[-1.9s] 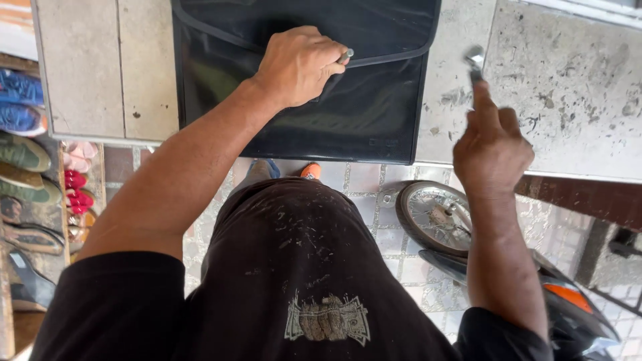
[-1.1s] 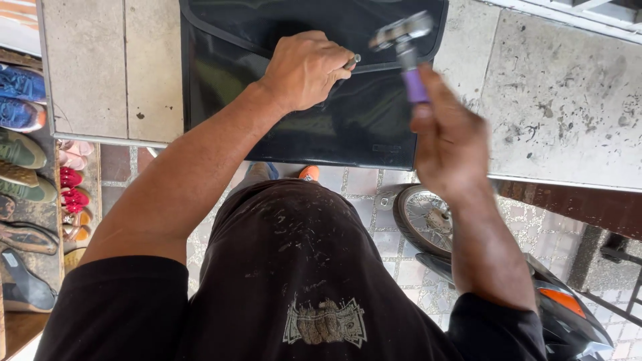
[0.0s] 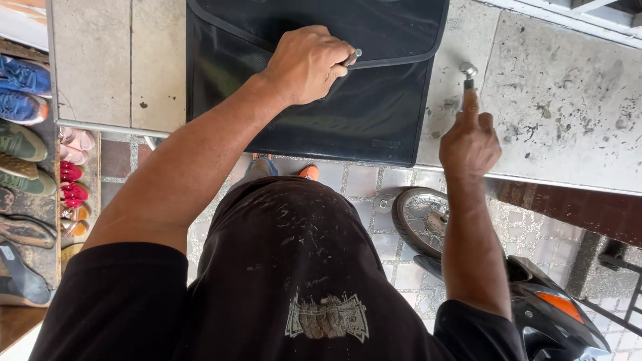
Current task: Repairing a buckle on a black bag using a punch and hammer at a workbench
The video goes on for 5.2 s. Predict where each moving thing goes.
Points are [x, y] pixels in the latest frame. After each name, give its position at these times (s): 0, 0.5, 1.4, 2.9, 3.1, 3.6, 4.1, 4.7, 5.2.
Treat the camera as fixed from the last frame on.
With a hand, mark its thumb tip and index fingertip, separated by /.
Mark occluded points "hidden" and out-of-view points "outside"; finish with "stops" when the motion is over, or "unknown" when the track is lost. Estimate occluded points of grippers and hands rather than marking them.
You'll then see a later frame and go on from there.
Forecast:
hammer with purple handle: [469, 94] [463, 109] stops
gray metal punch: [354, 56] [350, 60] hidden [326, 22] [299, 13] [288, 27] [285, 30] [286, 36] [282, 37]
left hand: [342, 63]/[343, 66] [327, 68]/[348, 27] [327, 70]/[347, 24] [339, 30]/[333, 37] [308, 24]/[312, 32] [298, 47]/[299, 34] [297, 45]/[295, 43] [299, 48]/[294, 50] [296, 42]/[292, 46]
right hand: [461, 114]/[473, 90] [341, 72]/[340, 49] [373, 21]/[365, 23] [347, 95]/[337, 67] [349, 98]/[337, 69] [351, 101]/[337, 69] [351, 101]/[337, 68] [351, 100]/[337, 68] [351, 98]/[339, 63]

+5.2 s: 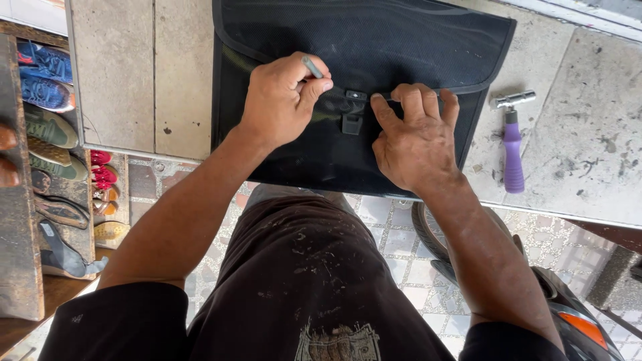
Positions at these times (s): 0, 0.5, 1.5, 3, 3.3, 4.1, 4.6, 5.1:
gray metal punch: [314, 69] [315, 72] [310, 69] [321, 69] [321, 69] [328, 70] [324, 77] [321, 72]

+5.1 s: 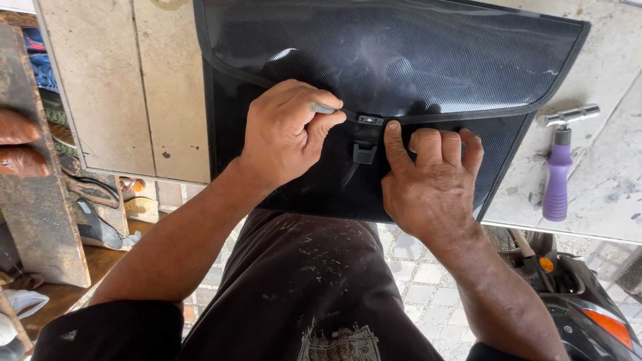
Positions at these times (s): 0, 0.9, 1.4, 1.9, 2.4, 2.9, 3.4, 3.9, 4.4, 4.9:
hammer with purple handle: [560, 161] [560, 161] [560, 161] [560, 161] [593, 176] [468, 237] [399, 165] [397, 170] [412, 177] [453, 181]
gray metal punch: [323, 108] [331, 110] [342, 111] [346, 107] [348, 100] [355, 94] [360, 101] [358, 105] [361, 104] [357, 98]
left hand: [344, 105]/[335, 106] [347, 109]/[336, 115] [350, 111]/[339, 119] [356, 110]/[341, 112] [357, 108]/[339, 112] [356, 107]/[346, 104] [362, 111]/[340, 116] [362, 113]/[341, 115] [361, 113]/[344, 114] [357, 109]/[344, 110]
right hand: [400, 167]/[394, 125] [399, 168]/[394, 125] [399, 169]/[393, 129] [413, 170]/[419, 128] [587, 189]/[591, 182] [464, 274]/[479, 244] [423, 209]/[412, 181] [422, 207]/[409, 191] [426, 220]/[414, 198] [438, 216]/[433, 196]

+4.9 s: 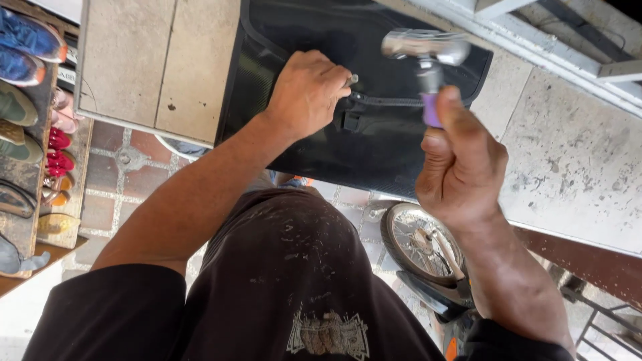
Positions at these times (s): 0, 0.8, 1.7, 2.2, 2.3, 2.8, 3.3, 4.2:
hammer with purple handle: [432, 105] [390, 123] [487, 148] stops
gray metal punch: [351, 80] [349, 97] [350, 90] [351, 82] [347, 84] [362, 83] [490, 136] [462, 141]
left hand: [349, 90]/[341, 87] [345, 86]/[334, 94] [335, 113]/[348, 60] [335, 114]/[338, 53] [334, 113]/[337, 53] [335, 117]/[336, 53] [336, 118]/[347, 70] [226, 119]/[208, 92]
right hand: [422, 135]/[425, 102] [405, 140]/[402, 111] [347, 110]/[353, 79] [336, 80]/[339, 85] [334, 80]/[337, 85] [340, 81]/[342, 84] [480, 146]/[483, 143] [461, 155]/[466, 140]

